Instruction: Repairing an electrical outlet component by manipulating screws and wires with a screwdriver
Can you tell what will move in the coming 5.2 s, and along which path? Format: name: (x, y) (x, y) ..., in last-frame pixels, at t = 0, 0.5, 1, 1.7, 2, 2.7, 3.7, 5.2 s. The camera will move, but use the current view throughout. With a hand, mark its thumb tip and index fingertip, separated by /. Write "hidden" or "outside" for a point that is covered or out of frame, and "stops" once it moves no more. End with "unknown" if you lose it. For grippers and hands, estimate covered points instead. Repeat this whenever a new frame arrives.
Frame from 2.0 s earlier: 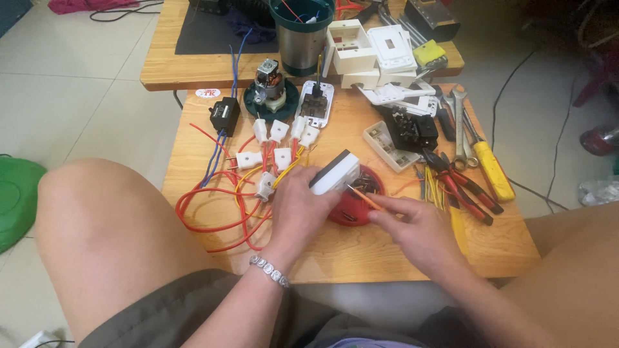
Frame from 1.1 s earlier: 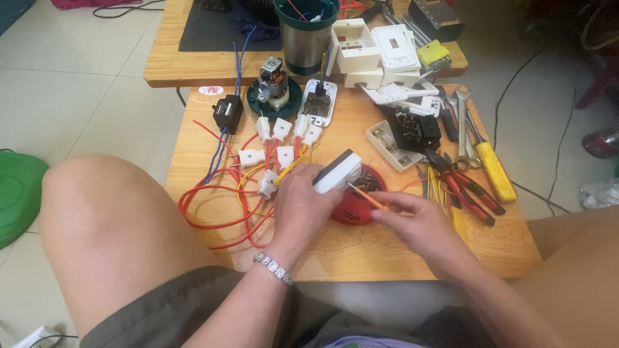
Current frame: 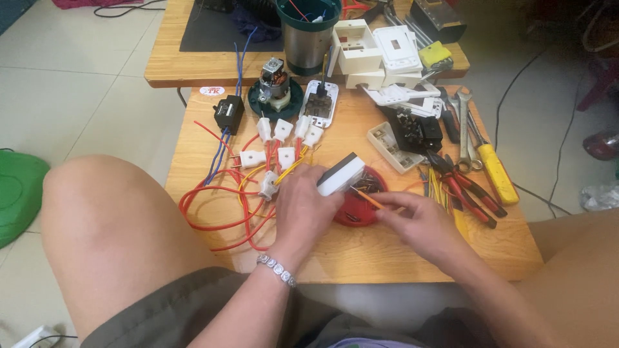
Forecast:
orange tester screwdriver: (371, 200) (387, 188) (388, 181) (380, 191) (391, 178) (365, 191) (365, 200) (363, 199)
white three-socket outlet cover: (344, 177) (351, 180) (354, 177) (336, 164) (338, 165) (339, 162) (346, 158) (344, 158)
black outlet base with brass contacts: (336, 169) (345, 170) (347, 165) (318, 154) (320, 154) (323, 153) (334, 153) (332, 153)
left hand: (337, 196)/(329, 176) (345, 196)/(337, 178) (342, 193)/(336, 175) (341, 178)/(322, 163) (344, 174)/(324, 160) (337, 182)/(326, 156) (337, 184)/(330, 142) (334, 184)/(327, 144)
right hand: (379, 218)/(373, 201) (361, 192)/(361, 192) (359, 191)/(360, 192) (365, 204)/(366, 201) (369, 188)/(370, 181) (381, 198)/(371, 187) (376, 201)/(363, 210) (376, 209)/(359, 199)

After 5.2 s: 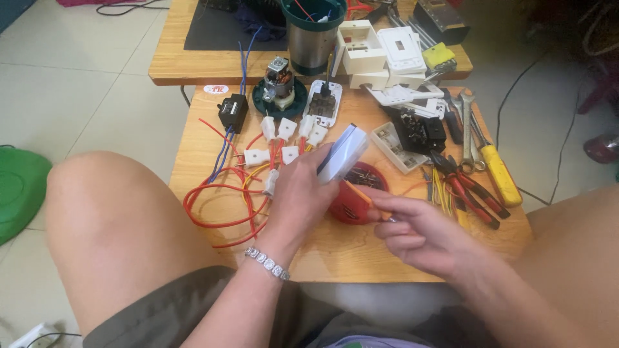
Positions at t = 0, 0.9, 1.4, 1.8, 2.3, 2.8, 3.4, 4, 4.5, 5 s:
left hand: (336, 182)/(329, 142) (337, 184)/(343, 154) (336, 180)/(329, 142) (336, 189)/(333, 151) (337, 188)/(329, 149) (337, 187)/(330, 146) (339, 190)/(334, 150) (339, 191)/(334, 152) (333, 188)/(327, 148) (331, 187)/(323, 147)
right hand: (378, 207)/(361, 198) (370, 212)/(355, 200) (370, 204)/(353, 185) (372, 214)/(355, 188) (363, 219)/(353, 193) (375, 211)/(360, 190) (373, 216)/(357, 193) (370, 220)/(363, 203) (370, 212)/(358, 191) (372, 208)/(359, 197)

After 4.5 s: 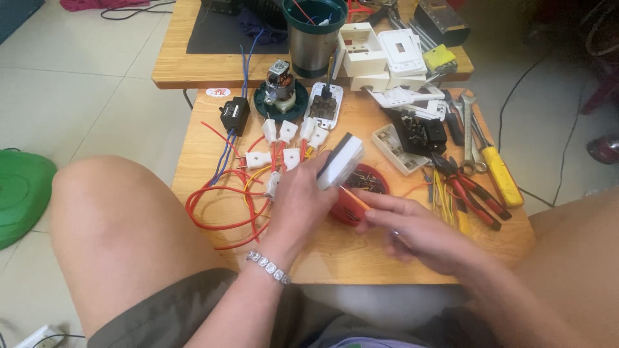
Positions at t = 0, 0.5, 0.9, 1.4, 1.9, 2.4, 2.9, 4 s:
right hand: (370, 212)/(358, 192) (372, 209)/(359, 198) (370, 207)/(356, 189) (367, 213)/(358, 191) (371, 211)/(360, 192) (370, 204)/(357, 206) (361, 218)/(360, 204) (364, 218)/(359, 201)

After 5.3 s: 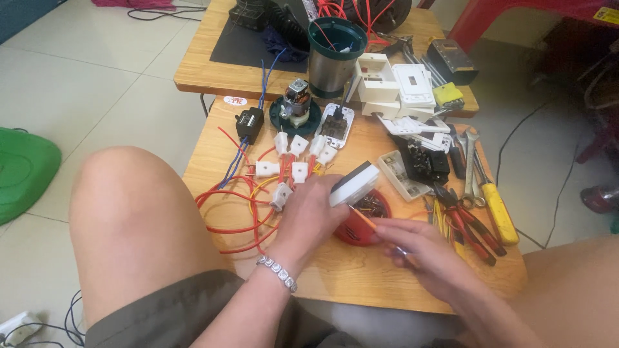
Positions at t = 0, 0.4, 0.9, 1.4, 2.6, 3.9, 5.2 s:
orange tester screwdriver: (368, 222) (369, 223) (368, 222) (367, 220) (375, 216) (387, 225) (406, 201)
white three-socket outlet cover: (356, 187) (357, 185) (358, 186) (358, 184) (357, 179) (375, 191) (359, 170)
black outlet base with brass contacts: (350, 177) (350, 175) (350, 176) (350, 175) (348, 171) (369, 181) (343, 167)
left hand: (340, 208)/(342, 182) (342, 207)/(344, 181) (341, 208)/(343, 180) (343, 206)/(343, 179) (346, 203)/(343, 174) (357, 214)/(359, 183) (357, 188)/(342, 173)
right hand: (380, 231)/(368, 225) (379, 227)/(366, 236) (381, 231)/(367, 224) (376, 234)/(364, 224) (370, 232)/(365, 217) (360, 205)/(366, 208) (381, 200)/(377, 199)

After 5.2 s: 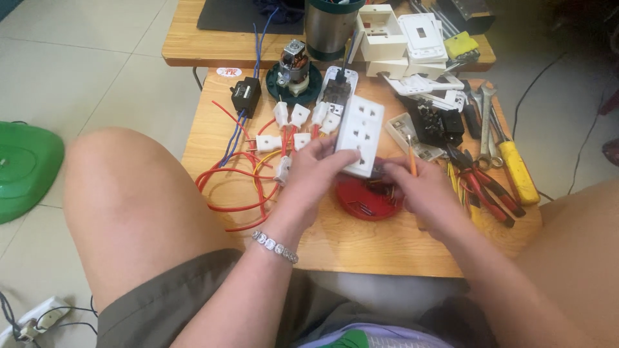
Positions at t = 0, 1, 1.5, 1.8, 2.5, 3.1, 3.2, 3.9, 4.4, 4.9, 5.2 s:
orange tester screwdriver: (413, 167) (413, 172) (417, 168) (429, 182) (434, 151) (406, 130) (401, 130) (399, 155) (387, 177) (382, 180) (382, 182)
white three-socket outlet cover: (361, 136) (380, 157) (386, 162) (410, 149) (408, 140) (374, 120) (373, 123) (378, 126) stops
black outlet base with brass contacts: (343, 135) (368, 151) (369, 152) (353, 146) (343, 142) (342, 145) (342, 145) (341, 140) (349, 144) (357, 144) (360, 145)
left hand: (360, 155)/(343, 141) (379, 187)/(363, 158) (367, 155)/(368, 154) (349, 148)/(345, 144) (336, 139)/(326, 138) (335, 140)/(331, 140) (335, 140)/(332, 140) (332, 141)/(327, 140) (341, 155)/(343, 144) (347, 159)/(351, 147) (348, 159)/(353, 149)
right hand: (386, 168)/(382, 167) (378, 156)/(386, 155) (381, 156)/(386, 150) (425, 133)/(407, 139) (405, 154)/(407, 140) (378, 127)/(396, 121) (367, 131)/(394, 119) (391, 171)/(395, 148) (392, 188)/(389, 170) (389, 190)/(383, 176) (391, 186)/(379, 178)

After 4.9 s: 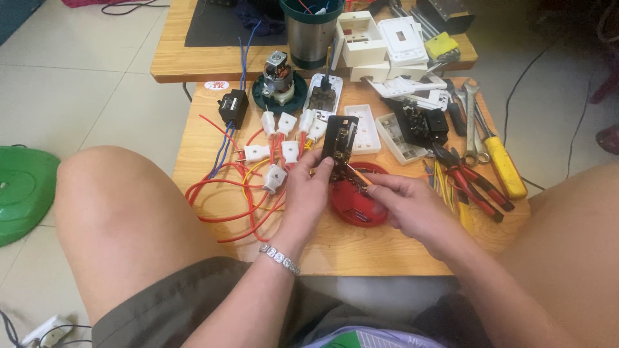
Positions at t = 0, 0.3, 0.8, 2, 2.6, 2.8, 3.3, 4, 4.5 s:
black outlet base with brass contacts: (339, 147) (341, 147) (344, 150) (343, 149) (342, 154) (344, 155) (345, 154) (343, 160) (342, 163)
right hand: (371, 190)/(366, 177) (372, 186)/(362, 178) (374, 199)/(363, 180) (374, 206)/(364, 177) (369, 193)/(359, 168) (371, 195)/(360, 171) (373, 190)/(361, 167) (369, 191)/(359, 166) (367, 193)/(356, 167)

